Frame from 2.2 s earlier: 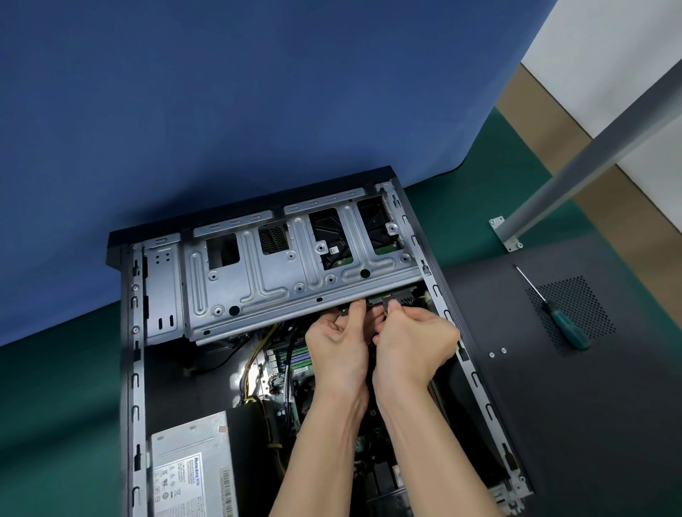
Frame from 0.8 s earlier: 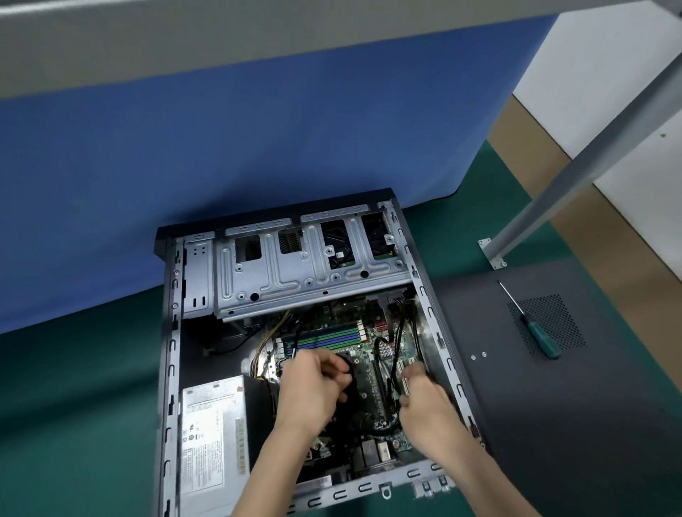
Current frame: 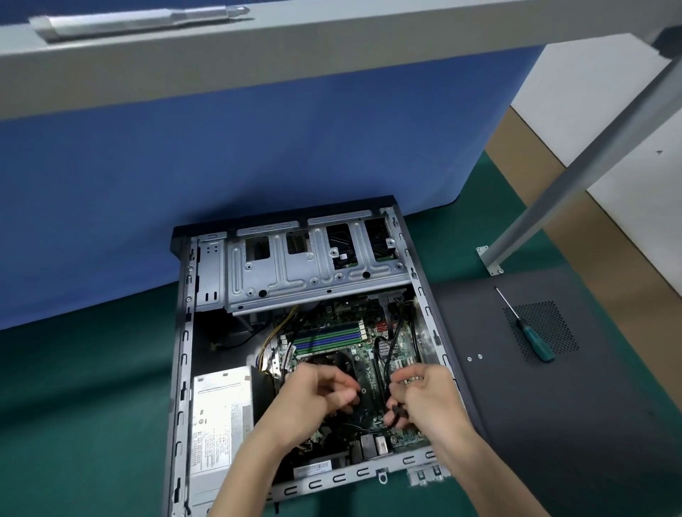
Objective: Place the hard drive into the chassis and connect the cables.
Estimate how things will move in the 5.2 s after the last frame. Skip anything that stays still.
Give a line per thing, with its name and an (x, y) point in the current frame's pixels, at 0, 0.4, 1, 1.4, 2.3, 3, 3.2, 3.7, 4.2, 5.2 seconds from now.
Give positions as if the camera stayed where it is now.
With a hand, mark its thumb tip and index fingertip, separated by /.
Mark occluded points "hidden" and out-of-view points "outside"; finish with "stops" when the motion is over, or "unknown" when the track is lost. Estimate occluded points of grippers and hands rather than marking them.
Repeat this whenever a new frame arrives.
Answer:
black cable with connector: (379, 352) (379, 335) (380, 339) (380, 339) (372, 343) (364, 353) (367, 349) (355, 330) (379, 315) (378, 318)
left hand: (351, 392)/(360, 388) (374, 347)/(381, 316) (353, 341)/(380, 338) (372, 343)/(379, 338) (353, 348)/(364, 341) (369, 362)/(368, 348) (374, 357)/(368, 344) (333, 317)/(340, 320) (356, 310)/(354, 299) (365, 305)/(370, 305)
right hand: (398, 389)/(392, 381) (413, 395)/(405, 393) (380, 378)/(375, 375) (400, 375)/(386, 369) (383, 354)/(384, 367) (362, 343)/(354, 356) (365, 344)/(356, 355) (373, 340)/(394, 332) (384, 328)/(376, 330) (380, 326)/(385, 310)

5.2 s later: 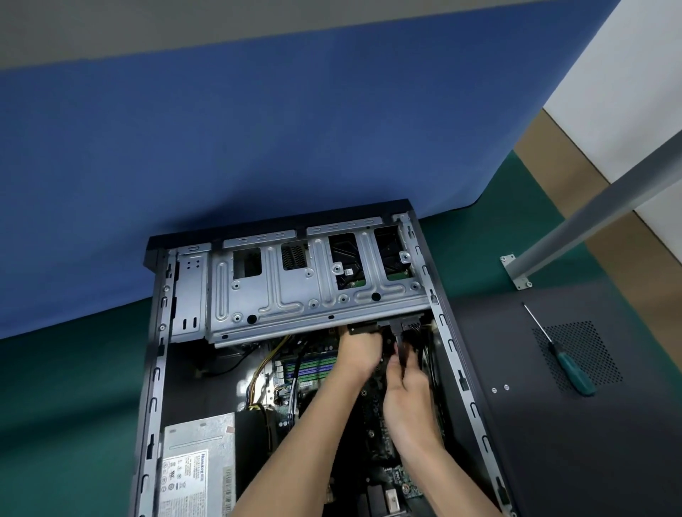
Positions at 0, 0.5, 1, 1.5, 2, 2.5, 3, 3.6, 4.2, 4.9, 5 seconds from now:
green-handled screwdriver: (561, 354) (561, 354) (561, 354) (561, 354) (561, 354) (551, 357) (517, 381) (548, 352) (482, 320) (449, 271) (434, 275)
small silver screw: (506, 387) (506, 387) (506, 387) (506, 387) (506, 387) (506, 387) (527, 394) (527, 346) (527, 346) (418, 260) (405, 258)
left hand: (373, 326)/(379, 324) (389, 346)/(379, 303) (373, 334)/(366, 317) (343, 342)/(348, 325) (380, 322)/(366, 336) (391, 319)/(386, 312) (390, 334)/(386, 316) (398, 335)/(402, 316) (364, 321)/(373, 314) (416, 269)/(415, 259) (400, 273)/(403, 261)
right hand: (392, 355)/(397, 333) (384, 352)/(384, 334) (375, 351)/(401, 324) (391, 358)/(400, 336) (542, 337)/(543, 337) (558, 365)/(566, 347) (498, 396)/(507, 383) (519, 355)/(527, 360) (460, 324)/(463, 317) (408, 270)/(407, 278) (395, 267)/(399, 276)

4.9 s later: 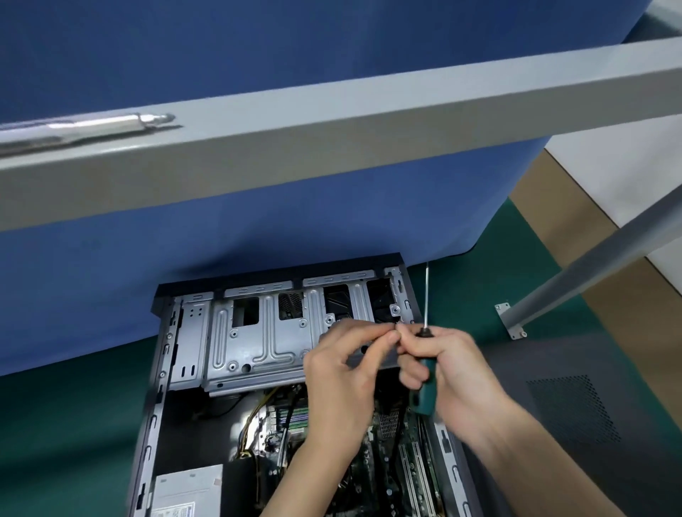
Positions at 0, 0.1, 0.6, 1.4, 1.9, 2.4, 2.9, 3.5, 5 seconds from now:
green-handled screwdriver: (425, 341) (409, 345) (381, 344) (397, 340) (386, 355) (376, 355) (354, 347) (292, 313) (317, 324)
small silver screw: (396, 329) (384, 328) (326, 317) (334, 348) (334, 351) (332, 350) (327, 353) hidden hidden
left hand: (396, 335)/(397, 325) (382, 338)/(385, 327) (329, 315)/(331, 315) (337, 350)/(340, 349) (333, 354)/(333, 351) (332, 354)/(330, 354) (337, 359)/(337, 334) (332, 320)/(338, 326) (337, 339)/(338, 313)
right hand: (389, 336)/(390, 341) (377, 332)/(382, 339) (358, 334)/(347, 336) (387, 334)/(389, 330) (397, 355)/(398, 351) (387, 349)/(385, 344) (356, 336)/(363, 335) (301, 308)/(342, 303) (315, 310)/(351, 299)

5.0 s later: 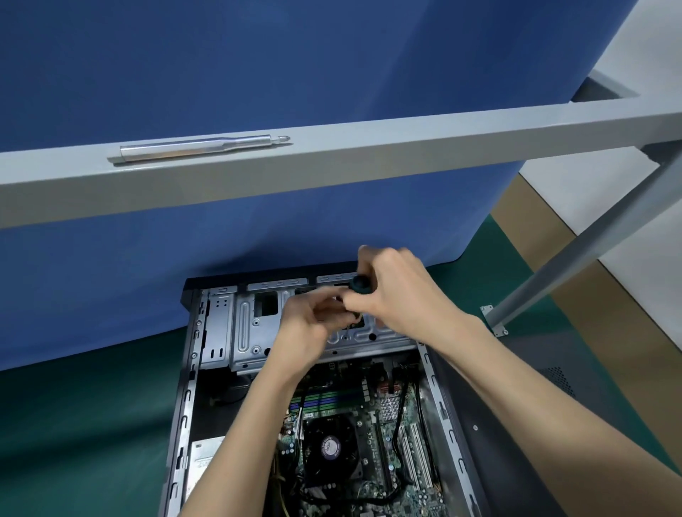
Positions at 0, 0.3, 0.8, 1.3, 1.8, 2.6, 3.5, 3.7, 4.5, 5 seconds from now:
green-handled screwdriver: (359, 286) (355, 286) (352, 279) (365, 282) (361, 297) (360, 290) (491, 280) (515, 364) (497, 368) (453, 329)
small silver screw: (475, 427) (475, 427) (475, 427) (475, 427) (475, 427) (475, 427) (475, 427) (475, 427) (469, 344) (426, 299)
left hand: (353, 321)/(354, 299) (356, 318)/(362, 309) (351, 322)/(354, 325) (349, 333)/(346, 323) (352, 335)/(348, 327) (351, 337)/(349, 329) (345, 342)/(343, 329) (392, 350)/(390, 339) (438, 347)/(433, 335) (430, 304)/(428, 296)
right hand: (339, 292)/(369, 283) (333, 296)/(357, 283) (342, 283)/(354, 267) (345, 284)/(367, 281) (348, 304)/(362, 296) (326, 285)/(349, 284) (491, 253)/(500, 270) (494, 346)/(497, 346) (469, 352)/(476, 353) (417, 307)/(425, 308)

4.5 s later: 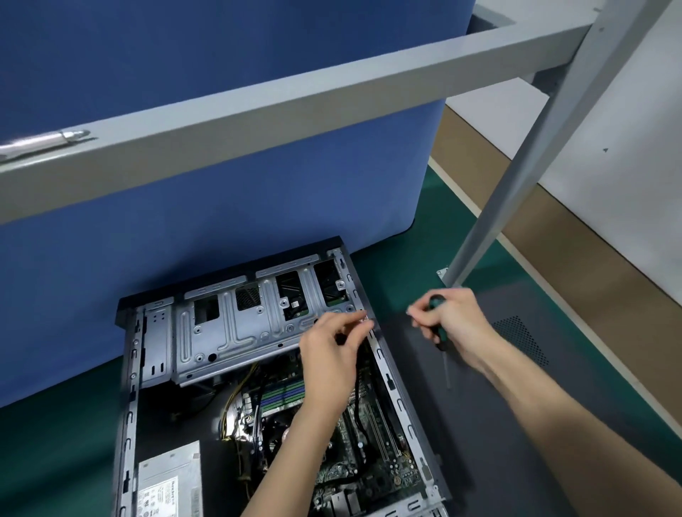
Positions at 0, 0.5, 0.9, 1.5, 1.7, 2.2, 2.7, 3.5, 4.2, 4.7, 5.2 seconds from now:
green-handled screwdriver: (439, 330) (385, 301) (404, 293) (401, 261) (404, 236) (379, 253) (379, 251) (343, 233) (339, 229) (344, 228) (338, 226)
small silver screw: (409, 312) (350, 275) (338, 279) (342, 280) (342, 283) (338, 276) (341, 282) hidden hidden hidden hidden
left hand: (373, 321)/(368, 311) (354, 281)/(353, 273) (336, 277)/(336, 276) (327, 286)/(340, 284) (331, 289)/(340, 282) (341, 279)/(339, 274) (338, 284)/(337, 276) (354, 251)/(352, 242) (356, 262)/(345, 248) (354, 261)/(352, 248) (352, 258)/(351, 248)
right hand: (412, 320)/(417, 320) (348, 286)/(355, 285) (373, 269)/(371, 271) (380, 238)/(381, 238) (406, 198)/(397, 208) (415, 203)/(397, 243) (376, 228)/(390, 240) (320, 209)/(353, 229) (307, 229)/(350, 222) (316, 230)/(349, 222) (311, 225)/(353, 217)

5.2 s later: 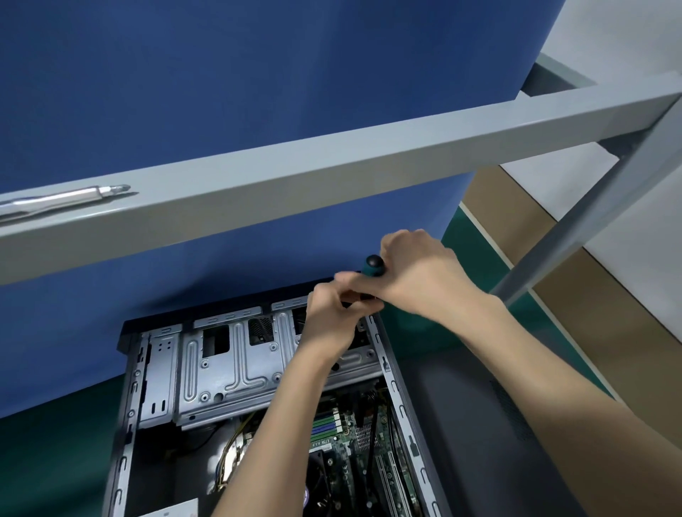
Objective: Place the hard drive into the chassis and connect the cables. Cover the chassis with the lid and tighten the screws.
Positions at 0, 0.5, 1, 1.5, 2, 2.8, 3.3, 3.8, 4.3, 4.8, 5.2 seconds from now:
green-handled screwdriver: (372, 271) (374, 278) (378, 273) (377, 271) (382, 269) (403, 283) (426, 289) (511, 391) outside outside outside
dark gray chassis lid: (501, 442) (501, 442) (501, 442) (501, 442) (501, 442) (501, 442) (501, 442) (501, 442) (501, 442) (569, 513) outside
left hand: (381, 302)/(381, 292) (383, 306)/(377, 284) (383, 304)/(380, 289) (366, 303)/(376, 289) (354, 304)/(367, 287) (361, 319)/(362, 315) (351, 326)/(355, 319) (393, 467)/(394, 451) outside outside outside
right hand: (343, 268)/(388, 262) (344, 261)/(391, 265) (354, 268)/(385, 267) (356, 278)/(375, 267) (364, 265)/(388, 271) (395, 268)/(413, 280) (422, 268)/(435, 283) (521, 347)/(527, 370) outside outside outside

